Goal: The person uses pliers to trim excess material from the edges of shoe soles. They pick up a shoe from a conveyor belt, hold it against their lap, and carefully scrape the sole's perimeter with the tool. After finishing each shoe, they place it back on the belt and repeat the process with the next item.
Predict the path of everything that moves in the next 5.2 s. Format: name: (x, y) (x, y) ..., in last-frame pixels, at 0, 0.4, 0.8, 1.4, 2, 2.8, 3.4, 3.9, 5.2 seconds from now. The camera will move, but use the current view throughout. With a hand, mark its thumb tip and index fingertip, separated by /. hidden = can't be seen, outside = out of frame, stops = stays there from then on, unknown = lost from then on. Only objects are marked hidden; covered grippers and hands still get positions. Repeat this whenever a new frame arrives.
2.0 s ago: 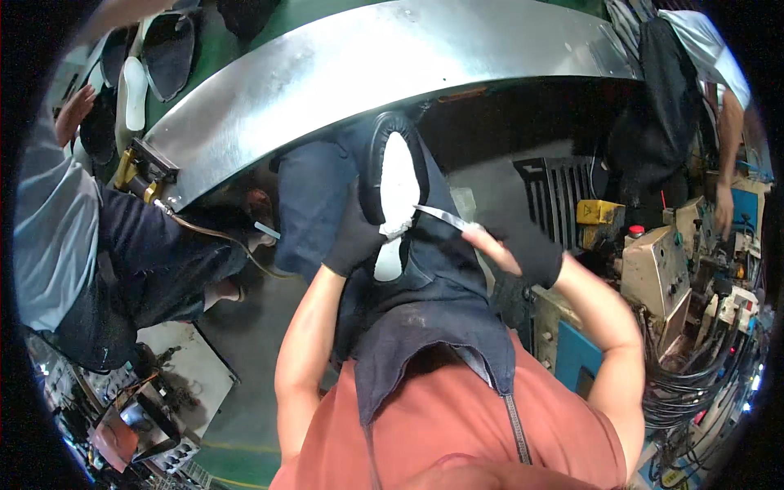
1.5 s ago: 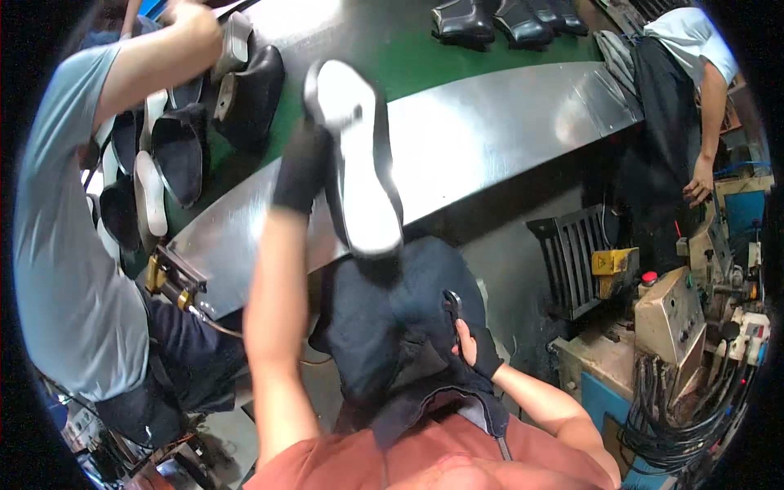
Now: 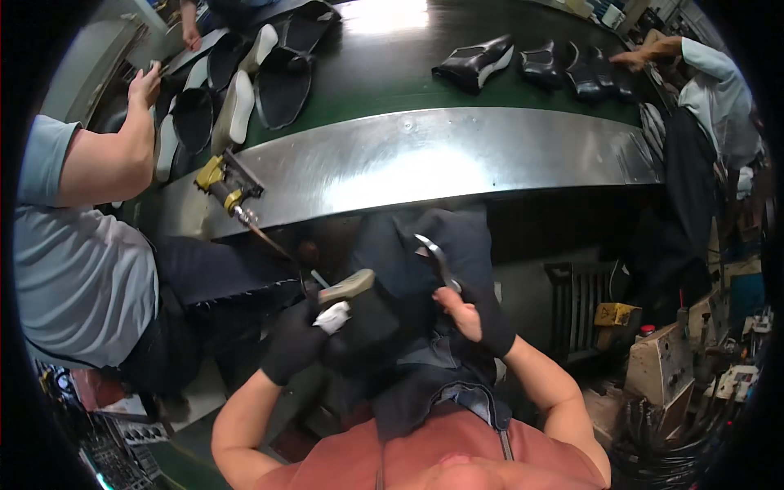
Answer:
metal pliers: (437, 261) (408, 278) (386, 290) (440, 289) (431, 294) (462, 349) (466, 271) (451, 291) (466, 299)
black ankle boot with white sole: (361, 321) (411, 339) (406, 353) (424, 337) (415, 330) (421, 335) (427, 297) (441, 288) (451, 269)
left hand: (345, 315)/(341, 296) (391, 327)/(393, 305) (387, 321)/(387, 306) (415, 331)/(414, 294) (403, 340)/(411, 315) (393, 286)/(412, 275) (413, 303)/(395, 270) (422, 325)/(410, 294) (443, 317)/(415, 297)
right hand: (439, 294)/(439, 295) (405, 340)/(410, 292) (396, 335)/(392, 295) (423, 334)/(424, 288) (417, 344)/(420, 299) (442, 374)/(458, 326) (473, 297)/(473, 298) (471, 300)/(484, 292) (470, 310)/(479, 312)

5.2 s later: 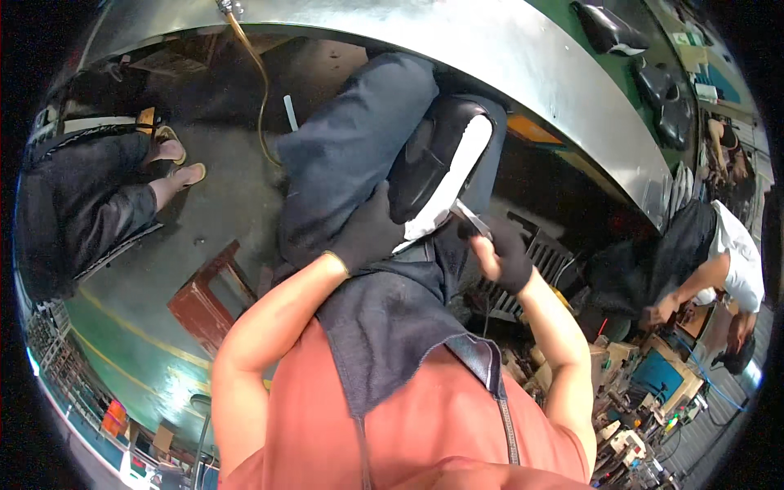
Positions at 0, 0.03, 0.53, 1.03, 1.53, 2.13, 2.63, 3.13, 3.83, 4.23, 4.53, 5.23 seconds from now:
metal pliers: (470, 218) (463, 214) (482, 253) (455, 217) (442, 196) (441, 234) (390, 262) (485, 237) (466, 190) (463, 189) (456, 201) (458, 226)
black ankle boot with white sole: (441, 169) (439, 171) (435, 168) (446, 165) (440, 147) (408, 135) (437, 156) (420, 154) (610, 11) stops
left hand: (418, 221)/(392, 182) (415, 223)/(390, 183) (430, 174)/(414, 122) (419, 234)/(404, 188) (418, 207)/(412, 176) (380, 157)/(376, 145) (430, 167)/(430, 145) (411, 187)/(413, 167) outside (476, 63)/(478, 57) (387, 166)/(383, 166) (341, 209)/(317, 217)
right hand: (472, 235)/(475, 241) (470, 235)/(471, 239) (486, 284)/(480, 291) (470, 238)/(479, 244) (459, 207)/(481, 195) (398, 278)/(414, 256) (447, 271)/(459, 249) (490, 252)/(452, 265) (475, 195)/(447, 207) (471, 196)/(441, 214) (465, 202)/(439, 213) (451, 241)/(431, 254)

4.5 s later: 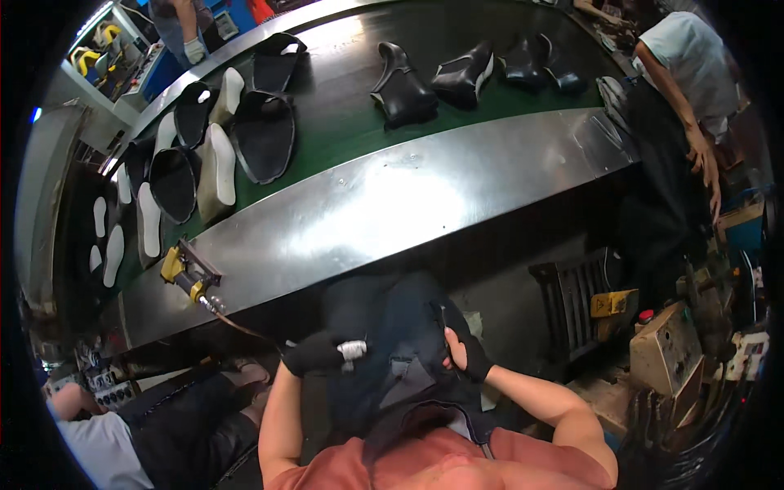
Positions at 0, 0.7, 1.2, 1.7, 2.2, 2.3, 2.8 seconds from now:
metal pliers: (445, 328) (455, 346) (446, 335) (455, 337) (456, 342) (455, 344) (445, 317)
left hand: (364, 355)/(367, 351) (365, 387)/(358, 396) (364, 387)/(362, 396) (363, 384)/(361, 400) (365, 384)/(361, 398) (365, 383)/(363, 395) (371, 187)/(348, 159)
right hand: (448, 327)/(442, 343) (454, 362)/(451, 377) (452, 347)/(442, 369) (462, 350)/(447, 370) (464, 353)/(449, 370) (461, 359)/(450, 374) (451, 325)/(432, 334)

